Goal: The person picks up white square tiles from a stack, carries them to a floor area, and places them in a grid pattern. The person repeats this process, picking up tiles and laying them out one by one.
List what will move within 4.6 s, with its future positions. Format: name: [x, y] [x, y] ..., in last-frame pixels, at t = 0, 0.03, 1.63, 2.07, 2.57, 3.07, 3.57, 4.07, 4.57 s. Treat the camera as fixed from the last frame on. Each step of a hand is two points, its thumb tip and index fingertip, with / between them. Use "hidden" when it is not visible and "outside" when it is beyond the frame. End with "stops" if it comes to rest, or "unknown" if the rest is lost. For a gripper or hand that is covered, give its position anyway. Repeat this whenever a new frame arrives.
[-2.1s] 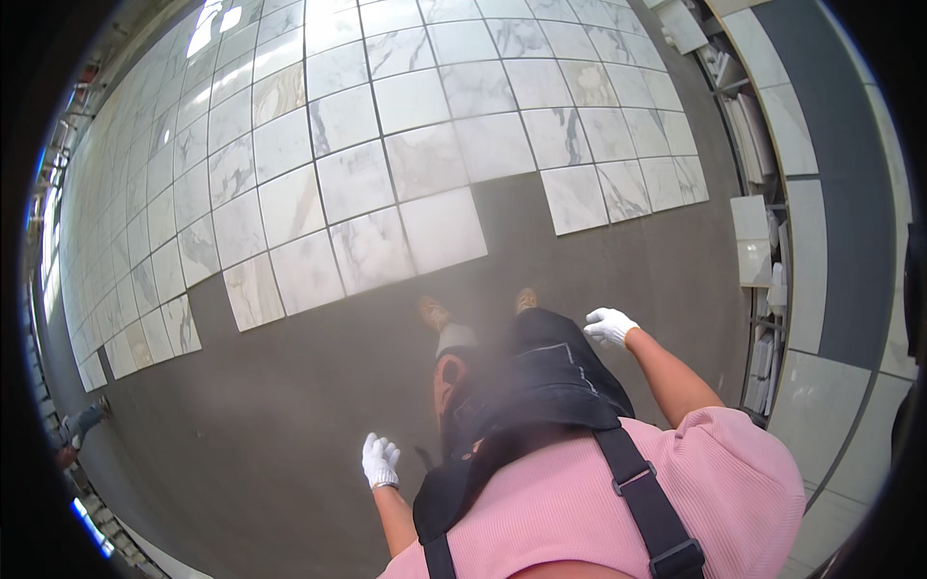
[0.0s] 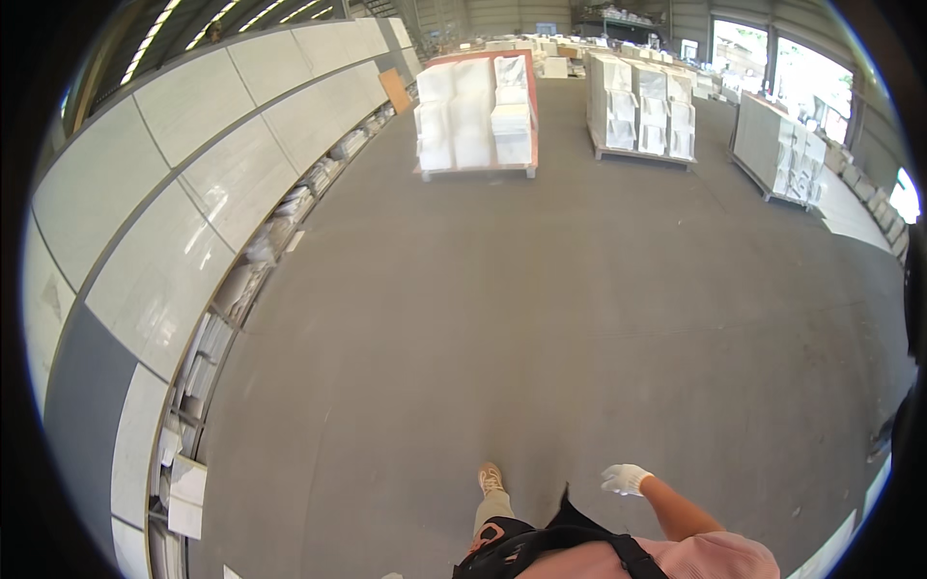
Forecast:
left hand: [403, 578]/outside [402, 570]/[399, 573] [442, 224]/[437, 231] [508, 243]/[508, 249] [482, 229]/[481, 234] [505, 141]/[505, 141] [490, 178]/[490, 178] [472, 172]/[471, 174] [466, 107]/[465, 114]
right hand: [604, 488]/[605, 478] [609, 483]/[609, 475] [553, 189]/[551, 192] [553, 165]/[551, 168] [580, 168]/[580, 171] [616, 209]/[618, 213] [605, 155]/[606, 154] [567, 158]/[568, 159] [536, 106]/[537, 110]

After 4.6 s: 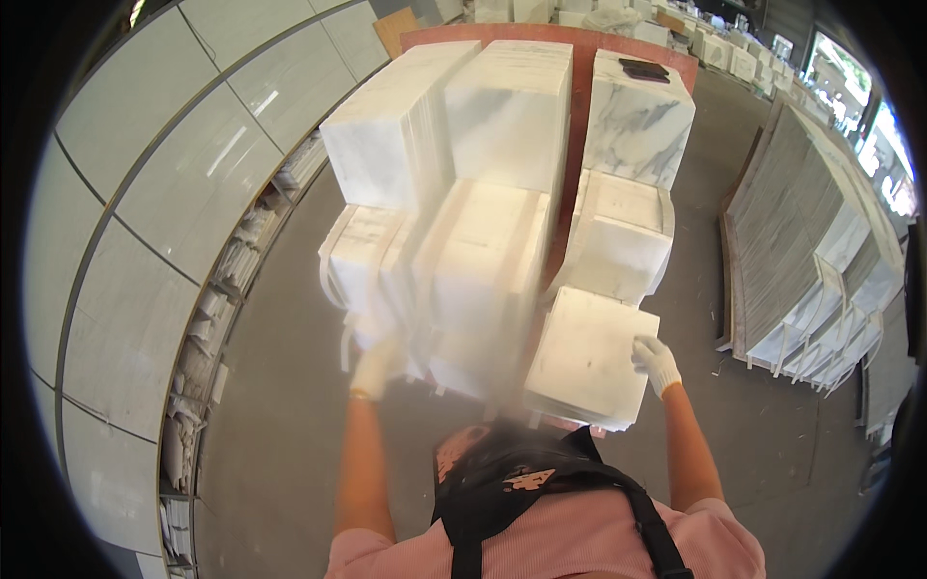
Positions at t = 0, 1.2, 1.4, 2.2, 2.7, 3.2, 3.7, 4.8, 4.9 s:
white square marble tile with a grey corner patch: [503, 139] [511, 141] [509, 141] [511, 174] [506, 189] [387, 304] [342, 422] [275, 454] [274, 457]
left hand: [397, 339]/[401, 338] [458, 87]/[459, 94] [455, 97]/[459, 97] [457, 157]/[452, 152] [436, 181]/[437, 172] [348, 253]/[348, 256] [290, 371]/[296, 382] [228, 412]/[243, 426] [227, 416]/[243, 429]
right hand: [639, 345]/[635, 343] [571, 101]/[582, 122] [570, 106]/[577, 118] [554, 180]/[561, 178] [550, 220]/[554, 208] [410, 367]/[409, 351] [377, 380]/[377, 363] [388, 130]/[389, 120] [383, 130]/[385, 121]

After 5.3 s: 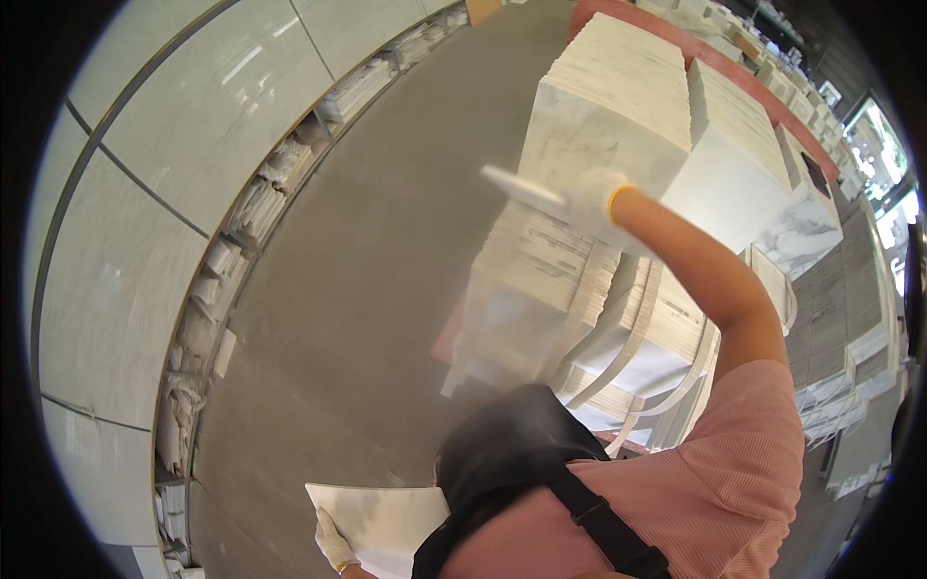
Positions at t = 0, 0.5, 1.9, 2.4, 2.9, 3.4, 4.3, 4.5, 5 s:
white square marble tile with a grey corner patch: [382, 530] [435, 528] outside outside outside outside hidden hidden hidden
white square marble tile with faint markings: [558, 207] hidden [292, 553] outside outside outside outside outside outside
left hand: [316, 509]/[333, 511] [361, 539]/[380, 541] outside outside outside unknown
right hand: [576, 216]/[580, 207] [471, 171]/[478, 161] [284, 554]/[280, 548] outside outside outside outside outside outside

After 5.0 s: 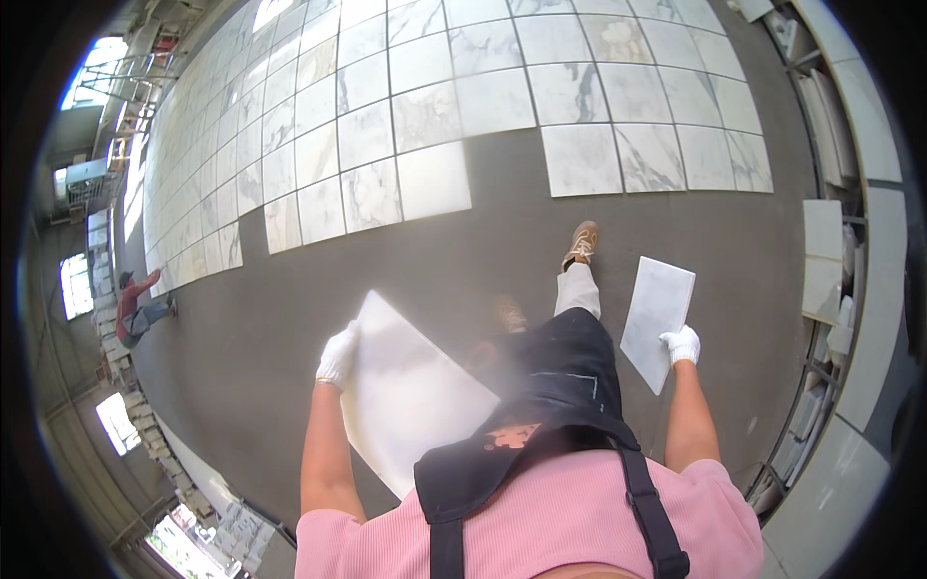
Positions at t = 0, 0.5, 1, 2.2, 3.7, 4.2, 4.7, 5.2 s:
white square marble tile with a grey corner patch: [408, 391] [421, 356] [396, 358] [498, 181] [505, 174] [503, 171] stops
white square marble tile with faint markings: [656, 321] [634, 265] [607, 243] [555, 197] stops
left hand: [354, 326]/[359, 337] [381, 302]/[379, 320] [363, 313]/[364, 333] [466, 186]/[463, 193] [468, 171]/[467, 173] [476, 208]/[467, 204] [481, 210]/[468, 204] [476, 250]/[473, 246]
right hand: [662, 340]/[672, 334] [634, 285]/[643, 284] [603, 268]/[612, 266] [543, 182]/[548, 187] [539, 170]/[557, 173] [538, 169]/[555, 172] [540, 169]/[553, 168] [603, 232]/[617, 202]

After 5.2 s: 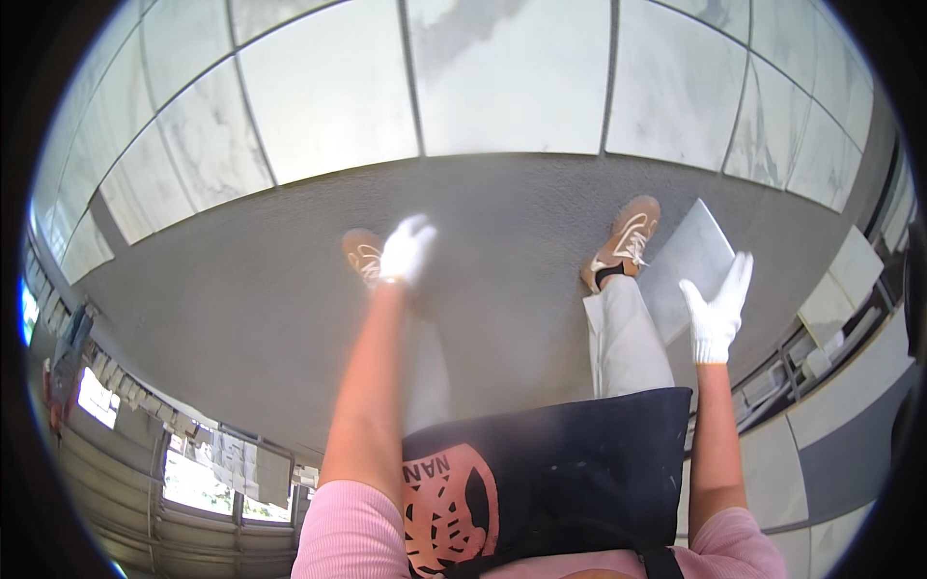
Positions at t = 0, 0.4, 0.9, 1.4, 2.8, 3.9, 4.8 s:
white square marble tile with faint markings: [684, 269] [689, 273] [722, 344] [193, 577] [99, 429] [81, 308] [119, 260]
left hand: [432, 229]/[423, 212] [395, 309]/[389, 292] [371, 441]/[371, 426] [240, 421]/[252, 395] [110, 424]/[124, 423] [91, 324]/[95, 311] [126, 273]/[131, 267]
right hand: [693, 280]/[742, 251] [679, 295]/[685, 284] [744, 334]/[743, 305] outside/[227, 576] [103, 438]/[103, 410] [95, 324]/[97, 318] [122, 270]/[132, 263]

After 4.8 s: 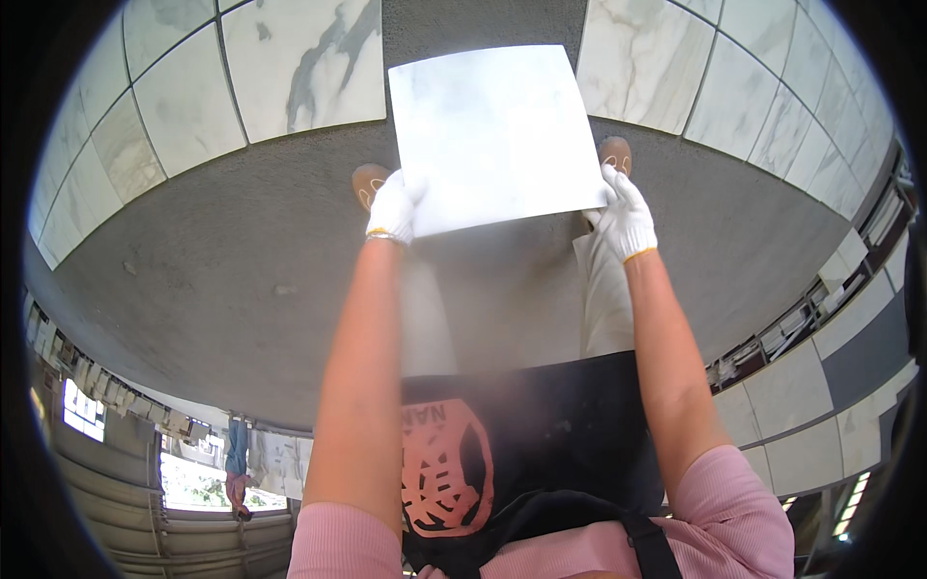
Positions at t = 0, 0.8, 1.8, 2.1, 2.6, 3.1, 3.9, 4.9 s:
white square marble tile with faint markings: [495, 138] [491, 63] [485, 44] [483, 38] [483, 38] [471, 44] stops
left hand: [421, 176]/[424, 169] [394, 89]/[401, 100] [402, 59]/[392, 67] [396, 64]/[377, 62] [415, 108]/[389, 95] [402, 119]/[388, 108] [391, 113]/[397, 116] [388, 115]/[395, 120]
right hand: [613, 171]/[598, 163] [583, 76]/[580, 81] [563, 54]/[568, 65] [568, 56]/[572, 63] [566, 59]/[578, 65] [569, 96]/[574, 85] outside outside

